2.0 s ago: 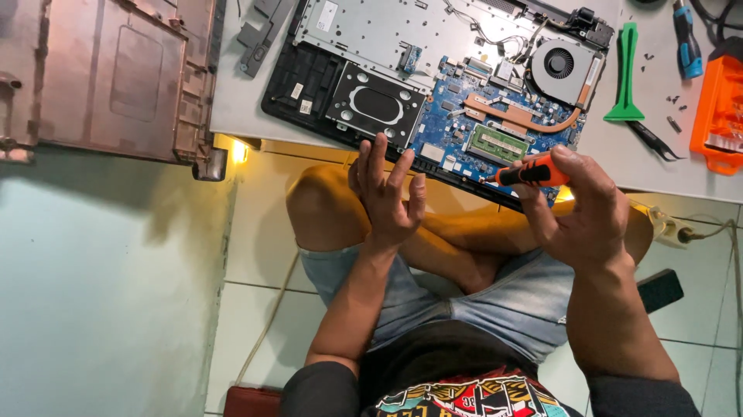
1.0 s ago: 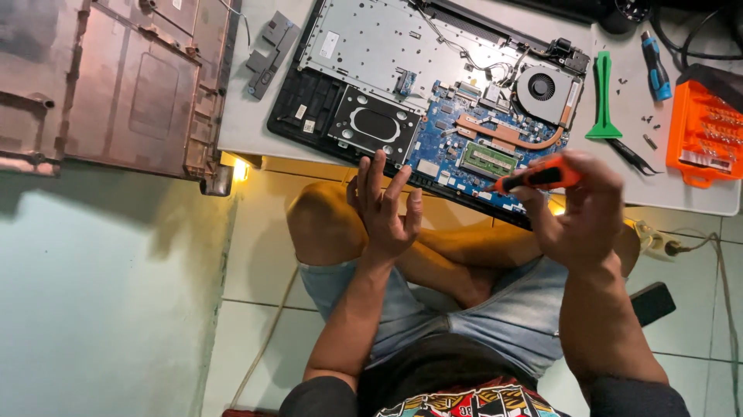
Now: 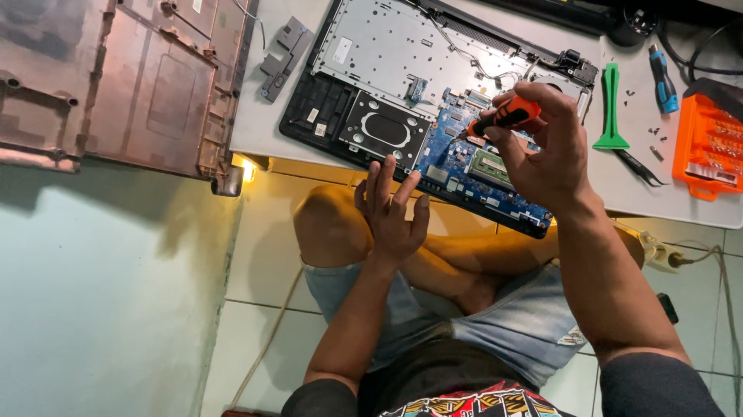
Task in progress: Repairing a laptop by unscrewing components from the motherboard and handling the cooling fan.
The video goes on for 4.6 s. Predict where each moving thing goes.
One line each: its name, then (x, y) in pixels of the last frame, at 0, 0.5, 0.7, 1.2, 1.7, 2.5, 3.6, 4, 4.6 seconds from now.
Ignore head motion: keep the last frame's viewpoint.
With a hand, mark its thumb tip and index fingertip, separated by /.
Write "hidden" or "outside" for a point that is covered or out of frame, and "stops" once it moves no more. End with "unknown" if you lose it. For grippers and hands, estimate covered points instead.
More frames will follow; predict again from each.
orange and black screwdriver: (505, 116) (509, 115) (605, 102) (624, 247) (559, 264) (553, 240) (559, 271) (517, 191) (470, 68)
opened laptop with exposed motherboard: (440, 104) (440, 104) (440, 104) (440, 104) (430, 103) (438, 100) (453, 119) stops
left hand: (425, 196)/(418, 173) (426, 196)/(419, 171) (423, 202)/(416, 176) (403, 203)/(367, 182) (309, 119)/(275, 111) (301, 132)/(279, 108) (257, 131)/(266, 107) (299, 10)/outside (327, 36)/(339, 10)
right hand: (492, 127)/(521, 88) (494, 126)/(527, 84) (586, 116)/(647, 78) (634, 248)/(643, 207) (565, 269)/(562, 228) (540, 245)/(574, 220) (546, 272)/(561, 245) (500, 197)/(554, 163) (464, 80)/(502, 48)

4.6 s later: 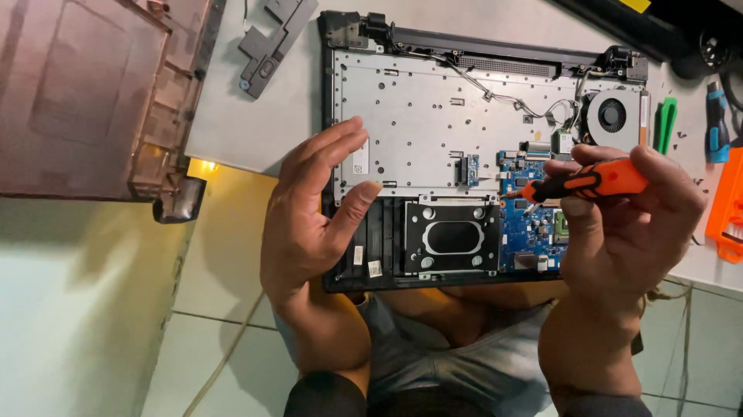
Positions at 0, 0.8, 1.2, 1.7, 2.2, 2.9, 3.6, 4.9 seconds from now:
orange and black screwdriver: (586, 183) (588, 182) (585, 190) (584, 192) (570, 201) (568, 209) (570, 203) (499, 196)
right hand: (579, 196)/(640, 162) (577, 189)/(648, 167) (573, 199)/(640, 174) (571, 202)/(638, 176) (565, 214)/(617, 194) (565, 224)/(611, 202) (582, 218)/(620, 199) (484, 207)/(538, 187)

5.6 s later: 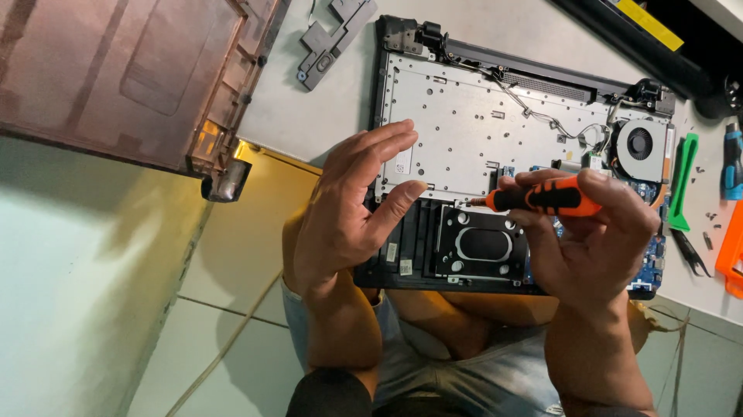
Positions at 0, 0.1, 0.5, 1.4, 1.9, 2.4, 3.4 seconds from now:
orange and black screwdriver: (541, 198) (543, 195) (550, 212) (534, 207) (531, 207) (531, 211) (531, 216)
right hand: (521, 210)/(589, 187) (518, 208)/(592, 181) (524, 224)/(595, 202) (535, 217)/(568, 198) (557, 225)/(575, 204) (550, 231)/(577, 203) (523, 234)/(578, 207)

